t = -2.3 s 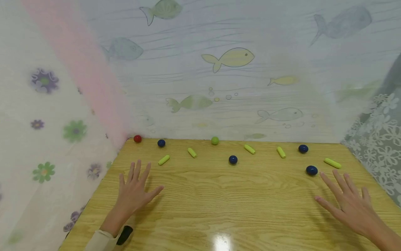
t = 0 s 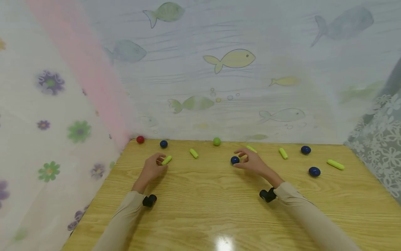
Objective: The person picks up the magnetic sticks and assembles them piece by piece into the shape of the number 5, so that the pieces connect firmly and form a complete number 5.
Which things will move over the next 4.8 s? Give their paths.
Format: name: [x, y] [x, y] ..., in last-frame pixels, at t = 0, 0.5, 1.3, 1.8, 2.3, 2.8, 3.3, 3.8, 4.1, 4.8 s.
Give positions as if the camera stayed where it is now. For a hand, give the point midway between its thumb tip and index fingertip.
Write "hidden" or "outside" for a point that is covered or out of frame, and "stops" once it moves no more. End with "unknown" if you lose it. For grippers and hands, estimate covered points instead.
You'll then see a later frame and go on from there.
yellow-green magnetic stick: [167, 160] [167, 160] [182, 166] [207, 186] [225, 196] stops
dark blue magnetic ball: [235, 161] [233, 164] [242, 191] [242, 196] stops
left hand: [165, 161] [164, 161] [180, 167] [204, 187] [221, 196] [225, 196] [221, 193] [195, 175] [179, 163] [158, 143]
right hand: [232, 159] [228, 165] [237, 192] [237, 198] stops

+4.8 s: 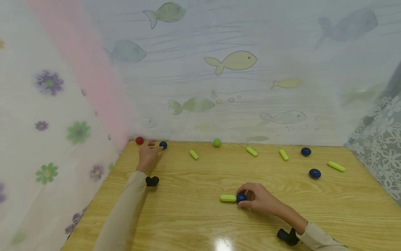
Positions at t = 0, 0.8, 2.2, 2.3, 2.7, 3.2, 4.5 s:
dark blue magnetic ball: [164, 145] [164, 146] [187, 175] [190, 178] [202, 191] [213, 196] [215, 195]
left hand: [158, 144] [162, 145] [187, 174] [190, 177] [202, 190] [214, 197] [206, 180]

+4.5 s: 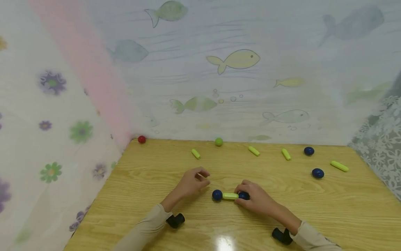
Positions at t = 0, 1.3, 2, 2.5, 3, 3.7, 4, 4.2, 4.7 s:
yellow-green magnetic stick: [195, 153] [195, 154] [196, 157] [195, 163] [197, 181] [207, 205] [212, 209] [214, 209] [216, 209]
left hand: [208, 179] [194, 152] [194, 156] [194, 162] [196, 178] [207, 201] [211, 207] stops

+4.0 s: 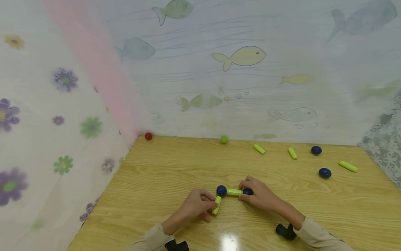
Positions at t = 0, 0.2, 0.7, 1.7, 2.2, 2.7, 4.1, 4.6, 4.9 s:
red magnetic ball: [148, 136] [148, 136] [148, 136] [148, 136] [148, 136] [148, 136] [148, 136] [155, 136] [159, 142]
left hand: [215, 203] [216, 202] [218, 201] [218, 200] [216, 201] [200, 186] [146, 136] [157, 137] [161, 142]

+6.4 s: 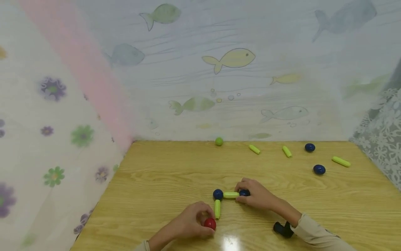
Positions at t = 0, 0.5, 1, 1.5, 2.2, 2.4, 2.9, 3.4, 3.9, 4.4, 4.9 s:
yellow-green magnetic stick: [217, 209] [217, 209] [217, 209] [217, 209] [217, 209] [217, 209] [217, 208] [218, 204] [217, 201] stops
red magnetic ball: [210, 224] [213, 222] [216, 222] [216, 224] [216, 224] [216, 223] [217, 223] [216, 219] [217, 215] stops
yellow-green magnetic stick: [254, 149] [254, 149] [254, 149] [254, 149] [254, 149] [254, 149] [254, 149] [254, 149] [254, 149] [257, 158] [262, 181]
left hand: [213, 225] [219, 223] [221, 224] [221, 222] [219, 220] [218, 217] [219, 196] [221, 193] [220, 189] stops
right hand: [233, 196] [232, 196] [232, 196] [232, 196] [232, 196] [232, 196] [236, 188] [250, 155] [251, 150] [256, 159] [261, 181]

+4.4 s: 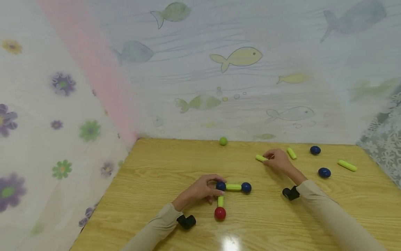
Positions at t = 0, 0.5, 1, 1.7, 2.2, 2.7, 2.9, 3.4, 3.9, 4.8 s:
yellow-green magnetic stick: [262, 159] [266, 181] [263, 195] [249, 210] [237, 215] stops
right hand: [261, 160] [265, 182] [261, 195] [247, 210] [236, 215] [234, 215] [233, 215] [233, 214] [233, 214] [235, 166]

